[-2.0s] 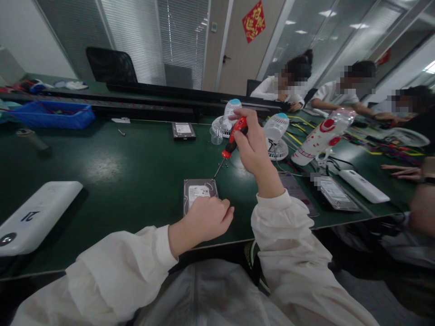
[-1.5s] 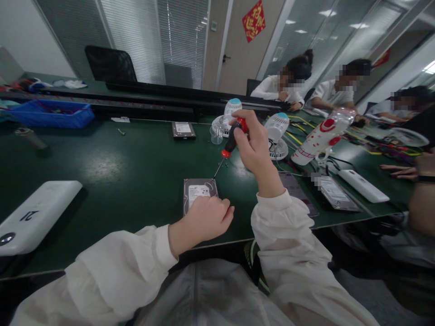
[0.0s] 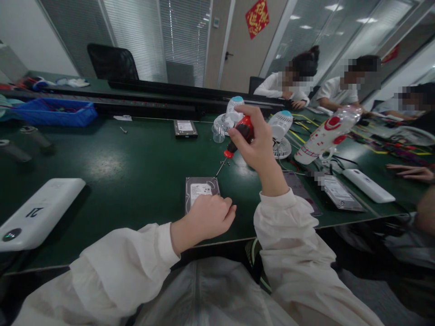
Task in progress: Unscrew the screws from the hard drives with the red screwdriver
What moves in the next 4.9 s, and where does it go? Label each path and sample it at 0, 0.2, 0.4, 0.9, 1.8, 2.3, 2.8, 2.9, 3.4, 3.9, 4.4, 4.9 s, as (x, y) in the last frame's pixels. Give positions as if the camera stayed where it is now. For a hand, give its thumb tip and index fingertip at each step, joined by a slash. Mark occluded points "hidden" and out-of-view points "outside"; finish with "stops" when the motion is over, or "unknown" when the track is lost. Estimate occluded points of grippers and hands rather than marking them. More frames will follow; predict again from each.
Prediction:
right hand: (230, 131)/(231, 109) (236, 130)/(231, 110) (228, 132)/(231, 113) (229, 133)/(232, 112) (230, 130)/(232, 114) (231, 129)/(232, 112) (228, 131)/(232, 116) (232, 130)/(232, 113) (239, 126)/(232, 111) (233, 132)/(232, 109) (236, 127)/(227, 110) (236, 126)/(228, 110)

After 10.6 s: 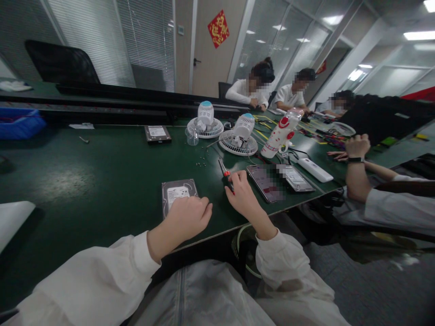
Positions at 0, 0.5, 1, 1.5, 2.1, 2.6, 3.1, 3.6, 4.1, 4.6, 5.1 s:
small metal screw: hidden hidden hidden hidden (200, 170) (202, 186) (197, 193) stops
left hand: (210, 204)/(203, 210) (210, 204)/(203, 210) (211, 204)/(203, 210) (211, 204)/(203, 210) (210, 204)/(203, 210) (214, 216)/(208, 219) (215, 220)/(209, 224) stops
right hand: (228, 186)/(227, 182) (207, 166)/(205, 166) (195, 167)/(196, 160) (201, 164)/(198, 164) (202, 168)/(202, 169) (205, 187)/(201, 189) (200, 195)/(197, 196) (196, 195)/(195, 197) (195, 194)/(196, 194) stops

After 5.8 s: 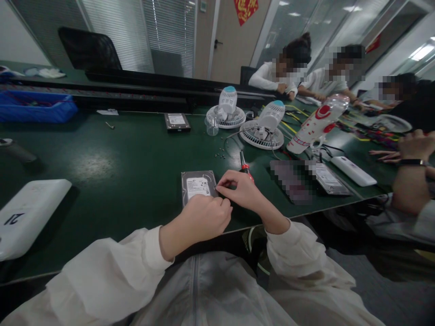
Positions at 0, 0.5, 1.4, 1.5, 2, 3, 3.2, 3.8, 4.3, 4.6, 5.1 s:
left hand: (228, 207)/(221, 211) (208, 204)/(207, 202) (207, 204)/(206, 201) (207, 204)/(207, 201) (208, 204)/(207, 201) (208, 204)/(207, 201) (208, 203)/(206, 201) (208, 204)/(206, 200) stops

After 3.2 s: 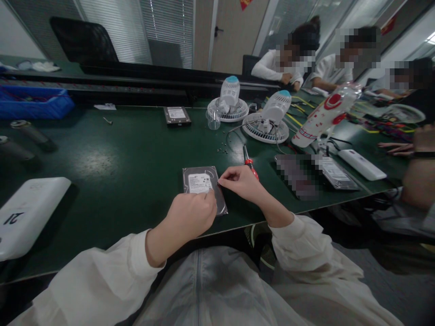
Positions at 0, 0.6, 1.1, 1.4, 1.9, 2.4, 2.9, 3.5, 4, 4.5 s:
left hand: (211, 200)/(209, 198) (212, 201)/(209, 196) (211, 200)/(209, 196) (211, 200)/(209, 197) (211, 200)/(210, 194) (212, 200)/(210, 196) (211, 200)/(210, 194) (211, 199)/(216, 183) stops

